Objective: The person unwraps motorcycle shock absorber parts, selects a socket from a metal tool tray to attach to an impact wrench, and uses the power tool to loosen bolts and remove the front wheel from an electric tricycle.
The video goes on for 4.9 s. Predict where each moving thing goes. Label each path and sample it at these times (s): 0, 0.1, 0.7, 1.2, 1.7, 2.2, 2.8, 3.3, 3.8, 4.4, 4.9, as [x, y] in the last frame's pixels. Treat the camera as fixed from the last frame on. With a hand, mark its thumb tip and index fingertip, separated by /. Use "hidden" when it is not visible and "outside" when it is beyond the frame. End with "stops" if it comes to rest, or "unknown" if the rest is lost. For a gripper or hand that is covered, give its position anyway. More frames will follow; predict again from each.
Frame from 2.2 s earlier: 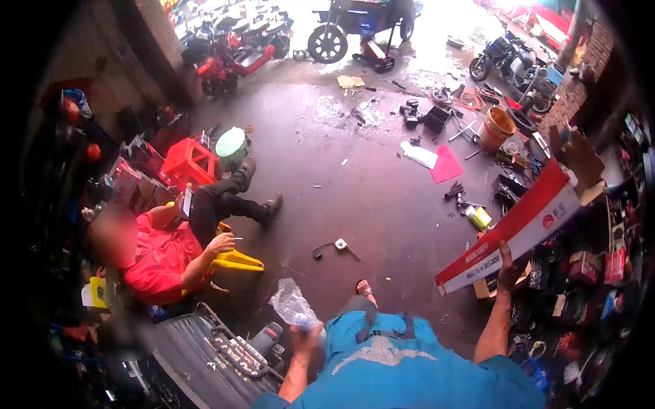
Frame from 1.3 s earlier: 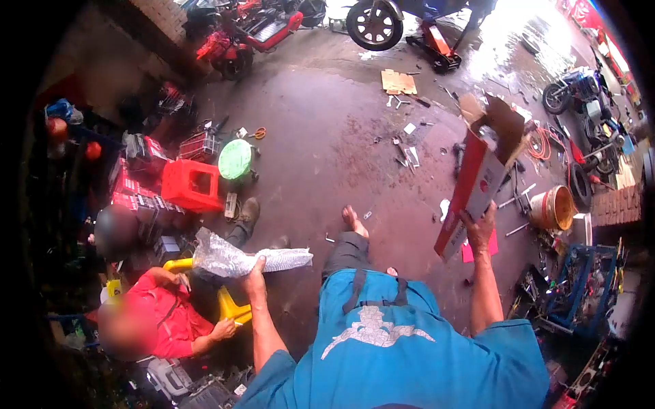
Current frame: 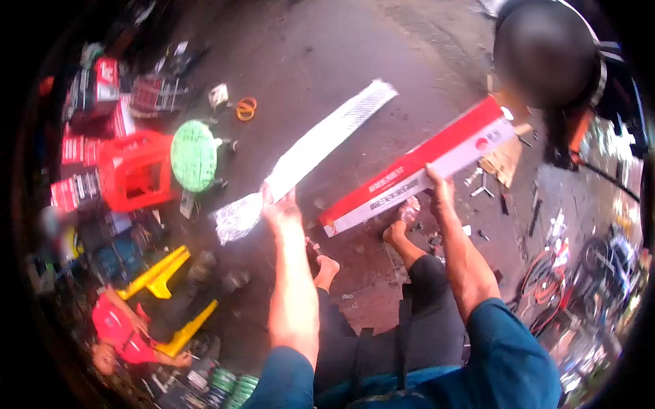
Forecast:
long red and white cardboard box: [420, 169] [404, 166] [369, 189] stops
black and chrome shock absorber: [309, 153] [310, 150] [307, 181] [245, 206] [202, 223] [204, 290] [213, 308] [244, 285] [223, 328] [233, 308] outside
bubble wrap sleeve: [306, 156] [309, 152] [302, 185] [236, 206] [94, 338] [127, 406] hidden outside outside outside outside
left hand: [264, 185]/[268, 178] [273, 179]/[276, 174] [295, 188]/[290, 181] [118, 327]/[88, 305] unknown
right hand: [429, 166]/[435, 163] [419, 158]/[418, 157] [351, 128]/[344, 135] [291, 159]/[275, 164] [223, 199]/[210, 192] [222, 257]/[199, 243] [224, 280]/[187, 266] [283, 258]/[249, 243] [262, 323]/[234, 290] [296, 304]/[258, 273] [292, 319]/[268, 284]

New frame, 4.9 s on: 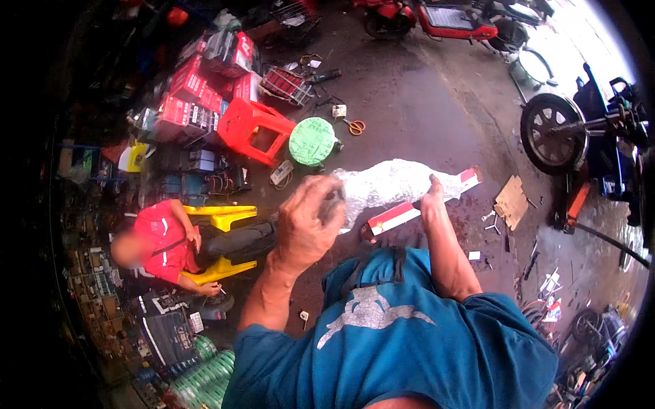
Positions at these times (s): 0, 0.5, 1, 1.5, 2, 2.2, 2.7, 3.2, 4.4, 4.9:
black and chrome shock absorber: [391, 183] [436, 200] [456, 195] [437, 190] [402, 208] [379, 219] [401, 216] [362, 212] [434, 185] [434, 185]
bubble wrap sleeve: [391, 183] [446, 201] [460, 195] [450, 185] [469, 175] [490, 198] [468, 199] [514, 223] [437, 269] [419, 236]
left hand: [338, 205]/[335, 184] [335, 228]/[337, 205] [353, 243]/[361, 212] [309, 260]/[313, 224] [256, 284]/[254, 272] [272, 288]/[272, 276] [266, 274]/[269, 258] [265, 281]/[265, 271] [397, 217]/[397, 207] [408, 226]/[408, 222]
right hand: [426, 172]/[413, 171] [440, 187]/[432, 188] [436, 184]/[435, 184] [487, 169]/[475, 160] [548, 172]/[542, 167] [583, 206]/[578, 203] [475, 187]/[463, 191] [525, 235]/[523, 243] [449, 274]/[445, 278] [410, 242]/[404, 243]

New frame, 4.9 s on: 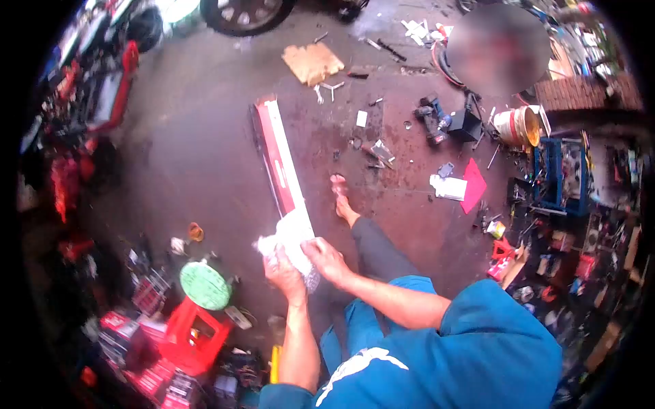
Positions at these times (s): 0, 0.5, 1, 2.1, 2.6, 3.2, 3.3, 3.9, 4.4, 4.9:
bubble wrap sleeve: [289, 245] [362, 275] [540, 172] [44, 211] hidden hidden hidden hidden hidden hidden
left hand: [279, 246]/[276, 242] [326, 238]/[315, 225] [492, 192]/[489, 176] [73, 216]/[64, 212] [72, 100]/[72, 101] unknown
right hand: [302, 246]/[308, 245] [343, 250]/[347, 238] [416, 173]/[386, 172] [221, 78]/[230, 81] [256, 53]/[256, 56] outside outside/[255, 2] outside unknown

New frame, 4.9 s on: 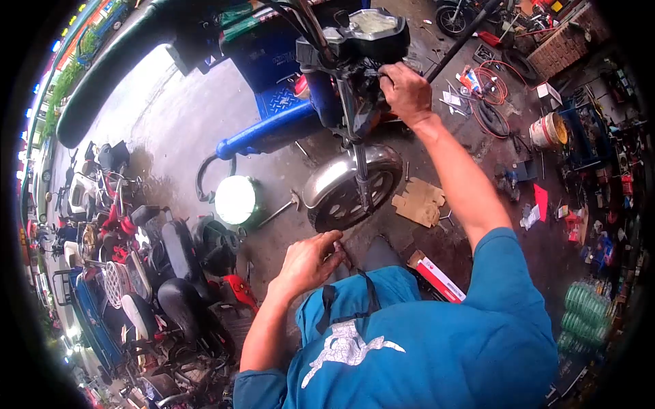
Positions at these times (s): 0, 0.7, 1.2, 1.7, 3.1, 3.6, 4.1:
left hand: [340, 258]/[339, 234] [351, 213]/[346, 192] [367, 243]/[359, 231] [414, 207]/[411, 194] unknown
right hand: [386, 76]/[384, 71] [388, 75]/[396, 77] [426, 165]/[430, 147] [494, 298]/[494, 297] [642, 178]/[644, 177] [511, 249]/[509, 251] [580, 200]/[578, 201]

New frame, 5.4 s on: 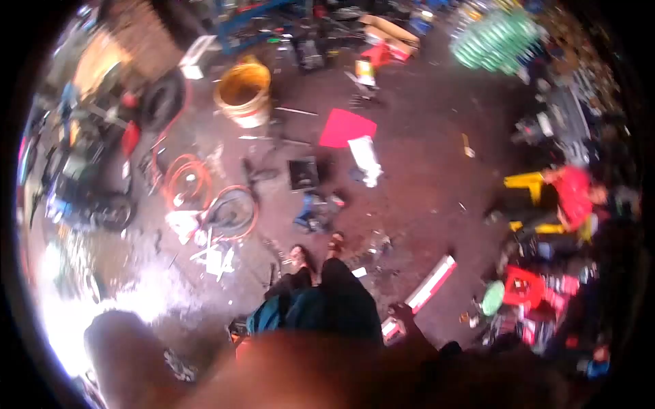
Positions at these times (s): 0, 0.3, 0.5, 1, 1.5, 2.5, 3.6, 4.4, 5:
left hand: [450, 397]/[477, 370] [447, 399]/[461, 381] [391, 292]/[392, 281] [227, 352]/[228, 352] [240, 360]/[239, 359] [175, 340]/[179, 341] [83, 223]/[85, 223] [120, 198]/[123, 198] [134, 175]/[134, 172]
right hand: [393, 305]/[390, 302] [401, 292]/[399, 290] [403, 272]/[402, 271] [412, 257]/[408, 260] [346, 212]/[346, 211] [144, 213]/[146, 212] [113, 187]/[115, 187] [142, 223]/[144, 222] [150, 191]/[155, 192]

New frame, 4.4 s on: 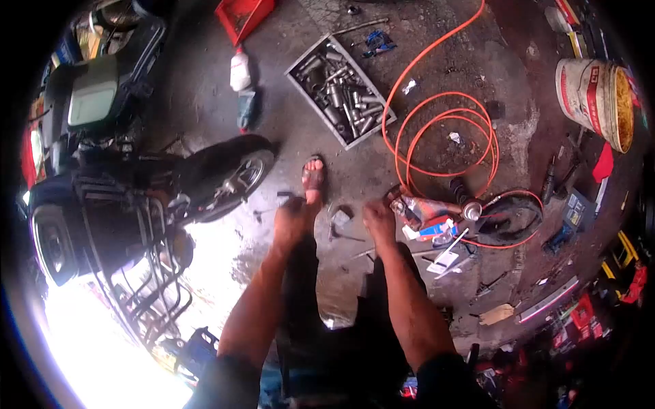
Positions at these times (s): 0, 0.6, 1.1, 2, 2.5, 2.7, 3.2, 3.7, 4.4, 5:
metal tray of sockets: [340, 91] [340, 91] [343, 93] [334, 201] [445, 374] [482, 388] [524, 372] [527, 287] [548, 250] [548, 250]
left hand: [305, 207]/[306, 199] [306, 104]/[300, 93] [308, 58]/[305, 55] [284, 148]/[272, 146] [433, 375]/[426, 376] [486, 389]/[487, 388] [543, 356]/[544, 350] [534, 271]/[532, 266] [479, 315]/[474, 307] [412, 405]/[404, 401]
right hand: [360, 241]/[361, 235] [362, 151]/[371, 152] [361, 132]/[378, 129] [370, 268]/[389, 260] [453, 390]/[458, 375] [476, 407]/[480, 397] [509, 392]/[509, 390] [527, 306]/[526, 304] [508, 317]/[507, 315] [467, 378]/[469, 376]

